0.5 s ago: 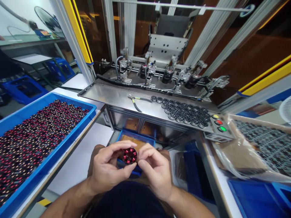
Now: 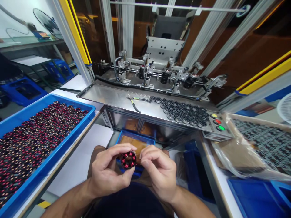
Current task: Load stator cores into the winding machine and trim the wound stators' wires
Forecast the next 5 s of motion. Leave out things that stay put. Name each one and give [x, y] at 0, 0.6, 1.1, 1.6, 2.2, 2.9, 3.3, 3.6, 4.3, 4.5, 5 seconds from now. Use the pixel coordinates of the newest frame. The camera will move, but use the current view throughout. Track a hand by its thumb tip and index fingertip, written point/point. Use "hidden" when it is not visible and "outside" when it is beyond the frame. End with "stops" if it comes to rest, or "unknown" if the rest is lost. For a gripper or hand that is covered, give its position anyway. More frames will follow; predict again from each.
wound stator with red coils: [129, 159] [129, 160] [129, 161] [132, 164] [133, 161] [134, 156] [135, 160] [135, 164] [138, 160] [139, 162] [137, 161]
left hand: [131, 167]/[131, 150] [131, 170]/[134, 151] [132, 170]/[135, 151] [136, 176]/[138, 155] [138, 171]/[133, 152] [130, 161]/[141, 147] [129, 174]/[133, 165] [131, 193]/[134, 151] [140, 175]/[135, 153] [140, 174]/[132, 151] [137, 172]/[130, 150]
right hand: [142, 159]/[141, 165] [141, 163]/[139, 163] [143, 174]/[143, 166] [136, 179]/[134, 174] [146, 163]/[142, 163] [145, 160]/[142, 162] [146, 158]/[143, 162] [146, 164]/[144, 167] [147, 154]/[145, 166] [145, 152]/[145, 165] [143, 152]/[143, 164]

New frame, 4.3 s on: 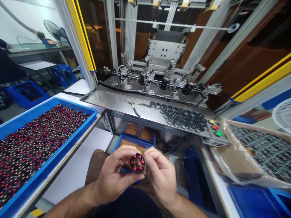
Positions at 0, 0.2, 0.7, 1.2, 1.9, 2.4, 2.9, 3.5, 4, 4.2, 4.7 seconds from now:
wound stator with red coils: [138, 162] [139, 164] [137, 163] [139, 164] [138, 164] [140, 162] [140, 164] [140, 161] [140, 159] [147, 176] [147, 163]
left hand: [140, 177]/[135, 154] [140, 177]/[133, 152] [137, 175]/[131, 152] [135, 174]/[133, 155] [134, 165]/[142, 164] [138, 164]/[142, 158] [128, 176]/[133, 148] [131, 156]/[137, 149] [131, 161]/[134, 144] [136, 151]/[151, 170] [144, 174]/[138, 151]
right hand: [147, 156]/[145, 168] [145, 155]/[144, 167] [143, 155]/[143, 166] [144, 155]/[143, 166] [147, 165]/[144, 166] [145, 173]/[147, 156] [151, 161]/[148, 164] [154, 157]/[151, 163] [155, 156]/[152, 162] [156, 165]/[152, 168] [160, 160]/[159, 165]

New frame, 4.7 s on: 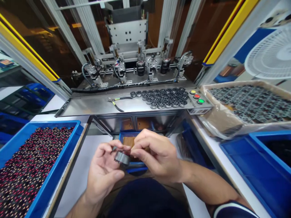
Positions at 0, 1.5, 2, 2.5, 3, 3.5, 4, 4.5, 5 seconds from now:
wound stator with red coils: [123, 159] [125, 159] [120, 153] [120, 155] [121, 157] [117, 168] [88, 146] [84, 146] [91, 147]
green-handled wire cutters: [116, 102] [116, 102] [116, 102] [116, 102] [116, 102] [116, 102] [116, 102] [116, 103] [128, 149]
left hand: [123, 170]/[115, 149] [125, 179]/[122, 146] [124, 162]/[119, 145] [124, 165]/[122, 145] [123, 165]/[122, 151] [115, 179]/[119, 164] [87, 148]/[88, 138] [82, 147]/[82, 142] [95, 151]/[91, 137]
right hand: [134, 151]/[134, 156] [128, 167]/[125, 151] [126, 171]/[128, 160] [129, 154]/[133, 160] [139, 154]/[145, 154] [128, 160]/[131, 164] [115, 109]/[117, 97] [119, 105]/[118, 103] [128, 157]/[122, 143]

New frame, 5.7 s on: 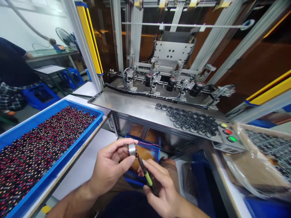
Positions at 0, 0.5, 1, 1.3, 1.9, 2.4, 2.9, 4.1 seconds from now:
wound stator with red coils: [132, 150] [132, 154] [131, 157] [130, 159] [131, 159] [131, 156] [132, 156] [128, 157]
green-handled wire cutters: [146, 173] [146, 176] [145, 177] [146, 174] [148, 167] [153, 177] [150, 183] [162, 168]
left hand: [135, 156]/[135, 141] [131, 157]/[133, 149] [129, 161]/[133, 154] [128, 165]/[132, 156] [129, 167]/[133, 159] [128, 161]/[133, 152] [127, 162]/[130, 152] [126, 164]/[130, 157]
right hand: [148, 187]/[142, 162] [149, 190]/[142, 164] [148, 190]/[140, 164] [149, 188]/[142, 160] [151, 181]/[144, 157] [156, 194]/[148, 165] [159, 215]/[148, 173] [160, 187]/[153, 159]

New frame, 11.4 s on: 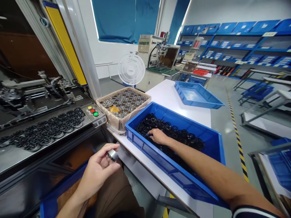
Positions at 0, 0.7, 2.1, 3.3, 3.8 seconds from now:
bare steel stator core: [113, 155] [111, 156] [127, 162] outside outside
black plastic stator end cap: hidden hidden [132, 162] outside outside
left hand: [119, 158]/[119, 146] [123, 164]/[120, 146] [132, 173]/[133, 148] outside [92, 112]/[91, 108]
right hand: [147, 137]/[147, 135] [146, 129]/[143, 127] [137, 172]/[131, 145] [142, 141]/[140, 133] [146, 140]/[143, 144]

